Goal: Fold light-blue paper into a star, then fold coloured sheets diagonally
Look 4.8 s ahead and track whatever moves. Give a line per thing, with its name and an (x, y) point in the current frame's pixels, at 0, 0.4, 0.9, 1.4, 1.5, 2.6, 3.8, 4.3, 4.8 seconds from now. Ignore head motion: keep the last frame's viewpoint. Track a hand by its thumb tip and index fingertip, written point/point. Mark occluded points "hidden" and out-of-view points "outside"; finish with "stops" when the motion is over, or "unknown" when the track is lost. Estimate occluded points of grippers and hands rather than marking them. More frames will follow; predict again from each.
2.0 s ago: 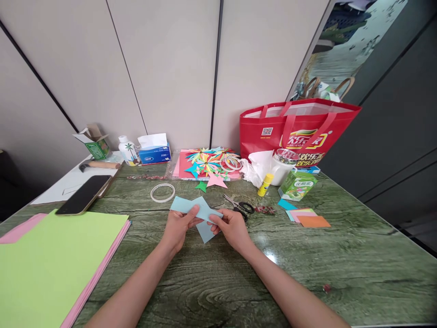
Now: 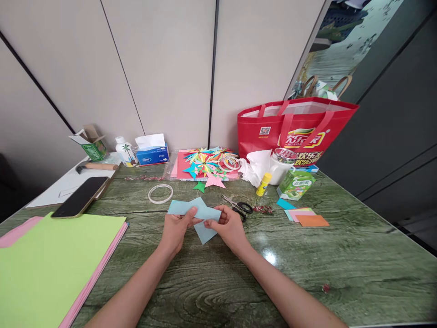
light-blue paper strip: (195, 210) (173, 201) (184, 218) (195, 235) stops
light-blue paper piece: (202, 225) (202, 225) (213, 204) (199, 206) (197, 208) (199, 214) (202, 222) stops
left hand: (200, 210)/(197, 211) (180, 199)/(174, 197) (187, 212)/(181, 204) (202, 220)/(204, 209) (202, 221)/(204, 207) (198, 209)/(197, 202) (197, 208)/(196, 205) stops
right hand: (207, 223)/(212, 214) (216, 212)/(217, 209) (221, 214)/(220, 201) (213, 211)/(210, 205) (212, 213)/(207, 206) (201, 226)/(201, 226) (201, 229)/(204, 235) stops

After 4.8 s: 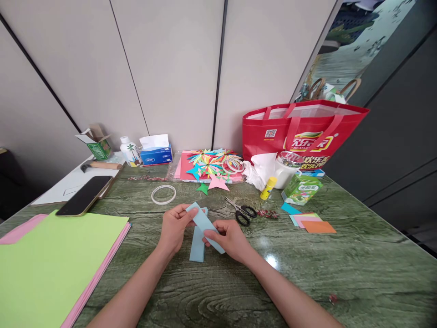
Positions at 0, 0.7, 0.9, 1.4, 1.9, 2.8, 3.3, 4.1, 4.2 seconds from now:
left hand: (199, 209)/(198, 209) (200, 209)/(198, 211) (200, 209)/(198, 212) (201, 212)/(197, 214) (204, 213)/(200, 213) (208, 223)/(199, 203) (188, 201)/(174, 195) (203, 212)/(205, 214) (203, 212)/(205, 214)

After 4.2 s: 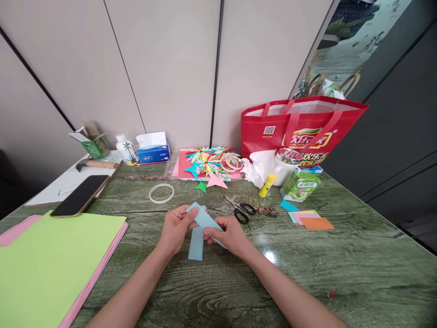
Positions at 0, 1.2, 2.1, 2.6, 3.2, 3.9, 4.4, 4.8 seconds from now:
light-blue paper piece: (208, 224) (209, 221) (209, 220) (212, 221) (210, 222) (202, 213) stops
left hand: (201, 211)/(203, 213) (200, 210)/(194, 218) (200, 211)/(194, 219) (203, 216)/(201, 212) (183, 201)/(174, 197) (204, 214)/(203, 213) stops
right hand: (202, 231)/(206, 236) (204, 230)/(207, 236) (204, 230)/(207, 235) (206, 229)/(209, 233) (205, 229)/(209, 234) (207, 224)/(211, 226) (207, 225)/(211, 226) (208, 224)/(212, 219)

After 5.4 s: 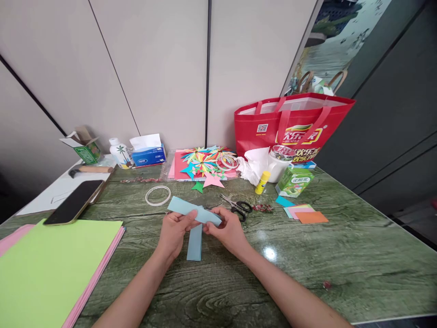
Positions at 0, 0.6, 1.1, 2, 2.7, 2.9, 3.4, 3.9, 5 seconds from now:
light-blue paper piece: (195, 211) (192, 212) (177, 205) (197, 209) (197, 207) (195, 209) (195, 224) (201, 210) (203, 215)
left hand: (200, 214)/(199, 213) (199, 215)/(197, 213) (188, 207)/(184, 207) (198, 211)/(197, 205) (197, 211)/(195, 203) (198, 214)/(192, 209) (199, 214)/(192, 221) (207, 220)/(206, 227) (201, 215)/(202, 224)
right hand: (208, 225)/(208, 219) (205, 223)/(210, 216) (211, 217)/(216, 212) (210, 213)/(207, 222) (210, 215)/(207, 211) (208, 216)/(203, 216) (206, 220)/(200, 216) (207, 220)/(206, 222) (204, 224)/(205, 218)

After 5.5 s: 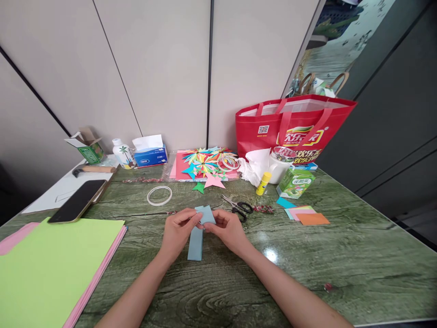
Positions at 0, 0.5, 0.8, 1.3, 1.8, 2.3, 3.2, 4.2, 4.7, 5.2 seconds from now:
light-blue paper piece: (206, 217) (206, 215) (206, 216) (205, 215) (203, 215) (203, 216) (206, 208) (204, 212) stops
left hand: (203, 216)/(204, 225) (201, 215)/(201, 223) (201, 216)/(202, 224) (200, 213)/(199, 223) (199, 213)/(199, 219) (199, 213)/(199, 222) (196, 210)/(202, 215) (204, 215)/(203, 219) (207, 218)/(207, 214) (208, 220)/(206, 215)
right hand: (204, 227)/(205, 223) (202, 229)/(207, 225) (203, 228)/(205, 225) (202, 226)/(209, 227) (204, 229)/(208, 226) (205, 226)/(207, 222) (209, 218)/(208, 214) (205, 225)/(204, 218) (212, 215)/(211, 212) (211, 215)/(214, 214)

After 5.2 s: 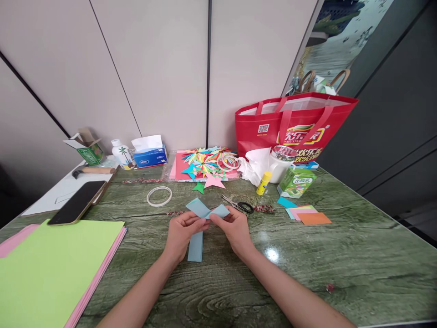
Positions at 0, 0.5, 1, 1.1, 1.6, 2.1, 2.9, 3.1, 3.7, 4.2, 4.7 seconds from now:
light-blue paper piece: (207, 212) (208, 212) (207, 212) (206, 213) (206, 214) (204, 217) (202, 216) (204, 217) (211, 217) (210, 218) (209, 226)
left hand: (207, 221)/(206, 216) (208, 220)/(203, 222) (209, 222)/(205, 220) (208, 220)/(206, 218) (210, 222)/(204, 224) (211, 224)/(207, 223) (211, 223)/(208, 221) (210, 221)/(208, 218) (208, 221)/(210, 216) (213, 226)/(210, 221) (214, 228)/(212, 227)

